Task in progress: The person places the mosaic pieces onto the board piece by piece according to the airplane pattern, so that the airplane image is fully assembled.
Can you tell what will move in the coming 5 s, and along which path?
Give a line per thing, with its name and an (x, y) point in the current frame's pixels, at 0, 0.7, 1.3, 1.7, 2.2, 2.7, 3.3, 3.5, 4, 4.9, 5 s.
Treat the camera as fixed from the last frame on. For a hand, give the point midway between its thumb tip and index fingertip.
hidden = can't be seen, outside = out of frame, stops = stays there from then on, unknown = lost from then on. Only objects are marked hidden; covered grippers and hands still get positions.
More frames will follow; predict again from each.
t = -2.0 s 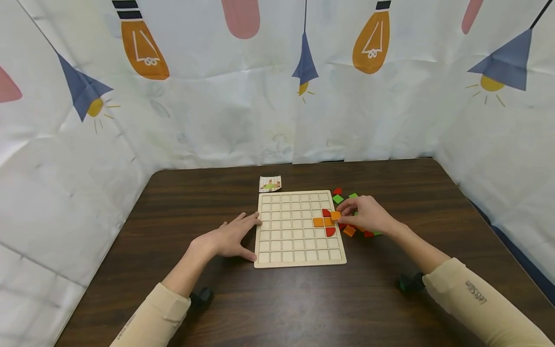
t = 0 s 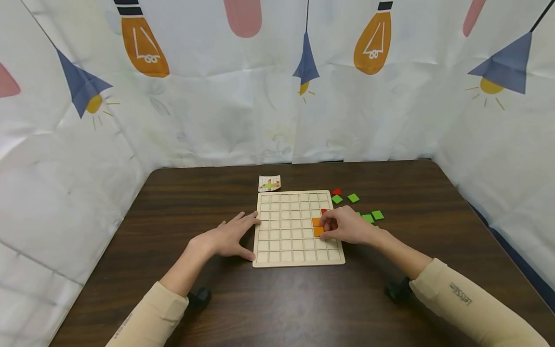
green square tile: (353, 198) (353, 198) (353, 198) (353, 197) (353, 197) (353, 197) (353, 198) (352, 198) (352, 199) (344, 203) (341, 204)
right hand: (313, 236) (316, 233) (327, 223) (333, 217) (343, 207) (349, 199) (350, 199) (349, 200) (348, 201) (339, 206) (337, 207)

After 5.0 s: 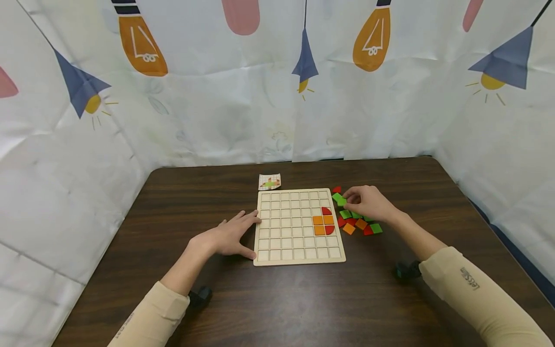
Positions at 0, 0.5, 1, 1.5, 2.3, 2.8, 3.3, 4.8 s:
green square tile: (342, 201) (331, 207) (321, 211) (312, 216) (308, 219) stops
right hand: (337, 205) (326, 211) (316, 214) (307, 219) (300, 222) (299, 222) (306, 220) (332, 201)

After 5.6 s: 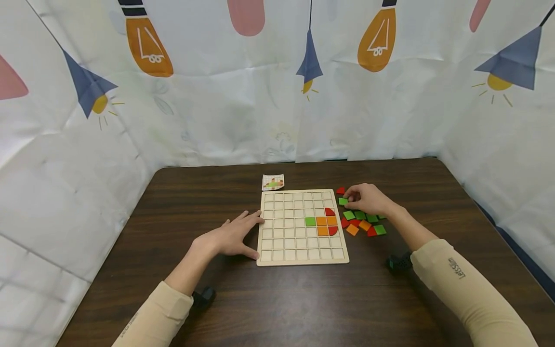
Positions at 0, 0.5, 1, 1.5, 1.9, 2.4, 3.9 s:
green square tile: (343, 201) (345, 197) (343, 199) (337, 206) (329, 210) (324, 216) (312, 231)
right hand: (338, 204) (340, 201) (338, 202) (331, 209) (324, 213) (318, 220) (306, 235)

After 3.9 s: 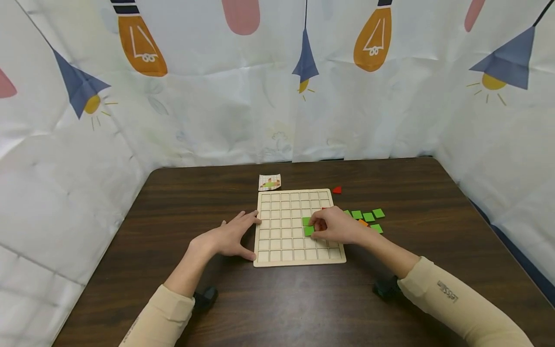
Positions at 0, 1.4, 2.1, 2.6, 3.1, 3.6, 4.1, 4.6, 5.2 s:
green square tile: hidden (345, 214) (345, 213) (346, 213) (345, 210) (346, 210) (345, 206) (339, 205) (318, 213)
right hand: (303, 236) (341, 216) (341, 214) (342, 213) (341, 211) (341, 212) (340, 209) (334, 208) (312, 217)

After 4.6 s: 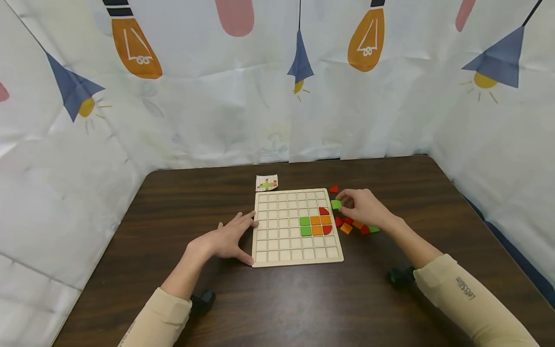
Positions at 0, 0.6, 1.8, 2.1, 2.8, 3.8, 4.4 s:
green square tile: (336, 204) (315, 212) (295, 222) stops
right hand: (331, 207) (309, 217) (289, 225) (289, 225) (287, 225) (331, 215) (345, 216)

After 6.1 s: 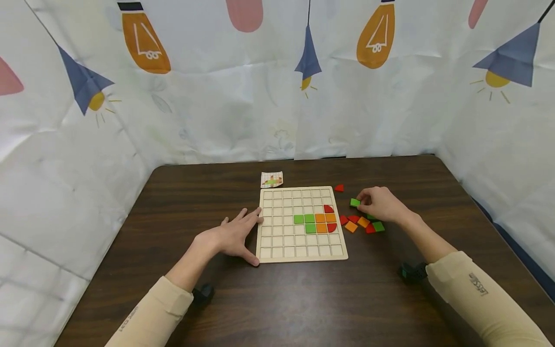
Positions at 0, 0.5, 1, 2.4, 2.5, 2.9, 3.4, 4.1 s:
green square tile: (355, 202) (345, 202) (333, 206) (306, 222) (305, 223) (301, 226) stops
right hand: (352, 207) (341, 205) (329, 209) (300, 225) (299, 226) (294, 229) stops

